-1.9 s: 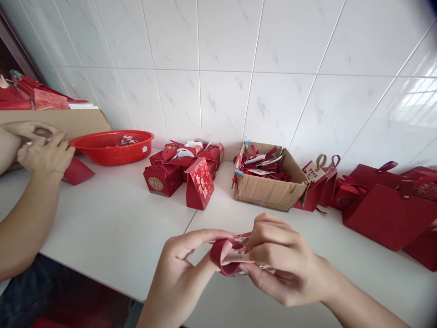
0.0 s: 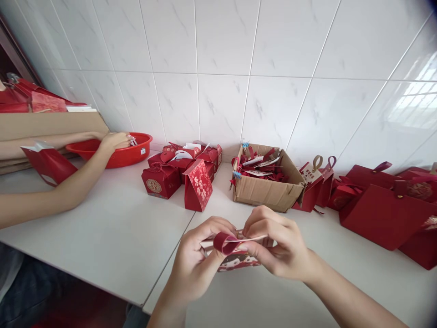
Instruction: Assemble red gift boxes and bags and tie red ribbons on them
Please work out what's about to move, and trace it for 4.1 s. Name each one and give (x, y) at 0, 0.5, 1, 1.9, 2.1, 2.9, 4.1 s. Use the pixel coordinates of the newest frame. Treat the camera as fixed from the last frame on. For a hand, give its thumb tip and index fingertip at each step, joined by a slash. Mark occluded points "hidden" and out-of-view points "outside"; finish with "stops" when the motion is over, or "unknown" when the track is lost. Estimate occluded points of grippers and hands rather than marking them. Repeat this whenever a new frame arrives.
red gift box with cartoon couple and ribbon loop: (240, 253) (245, 242) (246, 243) (241, 251) (238, 256) (239, 254) (318, 268)
left hand: (232, 242)/(236, 245) (232, 249)/(240, 254) (234, 251)/(242, 256) (231, 242)/(237, 245) (231, 236)/(227, 231) (235, 220)/(215, 201) (291, 253)/(286, 233)
right hand: (243, 246)/(248, 245) (240, 259)/(242, 247) (241, 262)/(245, 249) (240, 246)/(246, 241) (240, 242)/(245, 238) (235, 240)/(243, 225) (334, 255)/(322, 244)

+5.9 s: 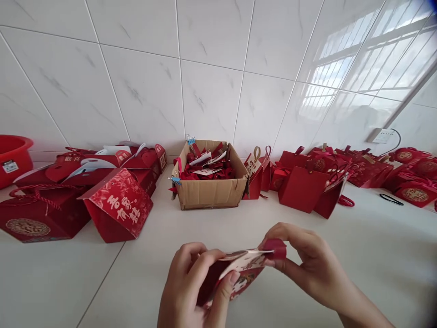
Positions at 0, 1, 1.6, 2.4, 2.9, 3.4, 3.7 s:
red gift box with cartoon couple and ribbon loop: (236, 273) (262, 235) (272, 207) (254, 178) (252, 174) (254, 176) (259, 173)
red floral gift box with gold characters: (119, 206) (119, 206) (119, 206) (119, 206) (119, 206) (121, 208) (152, 233)
right hand: (266, 257)/(265, 256) (271, 218)/(282, 193) (268, 215)/(268, 204) (248, 186)/(255, 182) (245, 195)/(246, 185) (256, 192)/(253, 182) (256, 176)/(254, 165)

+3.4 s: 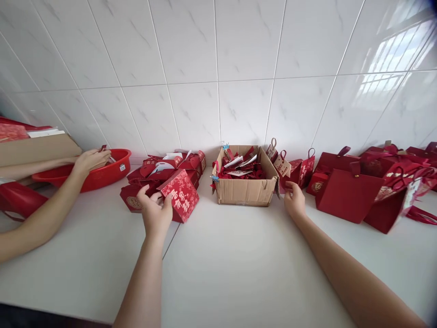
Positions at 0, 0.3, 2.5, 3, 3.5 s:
red floral gift box with gold characters: (180, 196) (199, 215) hidden hidden (241, 250)
left hand: (172, 196)/(150, 186) (188, 207)/(162, 186) unknown
right hand: (288, 193)/(285, 183) (285, 176)/(283, 165) (263, 198)/(256, 187) (256, 198)/(251, 188) (263, 180)/(258, 171)

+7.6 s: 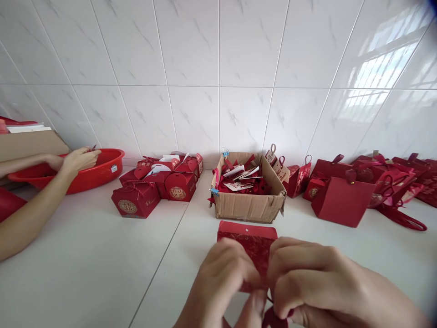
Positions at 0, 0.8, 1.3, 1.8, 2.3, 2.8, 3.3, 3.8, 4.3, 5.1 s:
red floral gift box with gold characters: (248, 244) (247, 259) (246, 257) (246, 258) (246, 259) (246, 263) (247, 270) (236, 254) (235, 251) (248, 247)
dark red ribbon: (274, 317) (314, 304) (263, 241) (262, 240) (260, 238) (255, 231) (259, 236) (244, 221) (243, 220) (260, 238)
right hand: (286, 323)/outside (312, 302)/(315, 323) (258, 234)/(251, 242) (257, 231)/(253, 239) (255, 229)/(253, 237) (249, 236)/(251, 226) (248, 253)/(251, 230) (266, 226)/(265, 225) (256, 224)/(246, 209) (260, 228)/(246, 230)

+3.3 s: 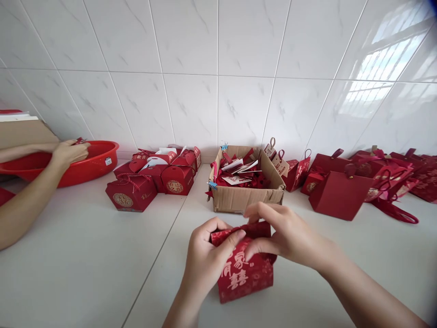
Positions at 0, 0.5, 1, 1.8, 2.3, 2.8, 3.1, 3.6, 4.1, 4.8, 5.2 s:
red floral gift box with gold characters: (244, 264) (234, 248) (232, 244) (246, 241) (243, 241) (242, 242) (244, 240) (240, 236) (237, 232) (238, 234) (242, 237)
dark red ribbon: (257, 230) (241, 215) (241, 214) (258, 232) (258, 234) (259, 236) (265, 244) (269, 252) (269, 264) (274, 273) (270, 262)
left hand: (241, 230)/(229, 244) (231, 219)/(223, 233) (230, 218)/(224, 230) (250, 253)/(244, 261) (250, 249)/(247, 251) (249, 248)/(245, 250) (247, 242)/(248, 248) (253, 248)/(256, 255) (246, 246)/(254, 258) (245, 252)/(258, 262) (251, 246)/(254, 254)
right hand: (246, 246)/(249, 224) (264, 219)/(263, 219) (254, 218)/(245, 203) (259, 222)/(244, 224) (262, 232)/(247, 237) (258, 232)/(248, 240) (263, 244)/(252, 251) (264, 232)/(260, 234) (259, 253)/(253, 244) (262, 261)/(253, 253) (257, 244)/(253, 249)

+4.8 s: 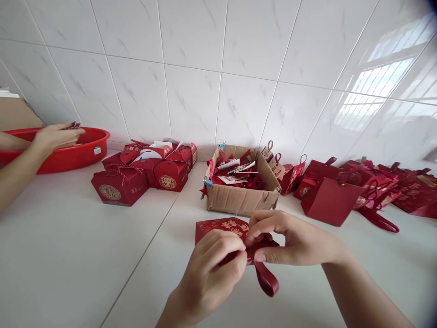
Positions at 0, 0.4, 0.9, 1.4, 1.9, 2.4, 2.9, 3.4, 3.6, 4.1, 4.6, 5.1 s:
red floral gift box with gold characters: (232, 234) (237, 238) (241, 249) (233, 248) (234, 248) (234, 247) (234, 247) (350, 185) (326, 188) (306, 189) stops
dark red ribbon: (266, 277) (263, 265) (259, 256) (244, 236) (241, 227) (236, 213) (236, 214) (394, 151) (336, 161) (311, 159) stops
left hand: (238, 254)/(251, 264) (245, 247)/(248, 256) (242, 245)/(246, 253) (227, 232)/(224, 230) (234, 226)/(217, 212) (227, 221)/(218, 208) (227, 222)/(215, 205) (206, 209)/(196, 202) (206, 209)/(197, 201) (211, 210)/(201, 201) (233, 254)/(230, 232) (239, 236)/(226, 205)
right hand: (256, 264)/(247, 255) (252, 246)/(247, 251) (261, 248)/(248, 252) (252, 233)/(242, 239) (243, 233)/(240, 237) (232, 231)/(236, 221) (233, 228)/(244, 222) (364, 161)/(380, 166) (327, 169)/(334, 168) (346, 159)/(345, 158) (346, 166)/(352, 144) (267, 239)/(249, 219)

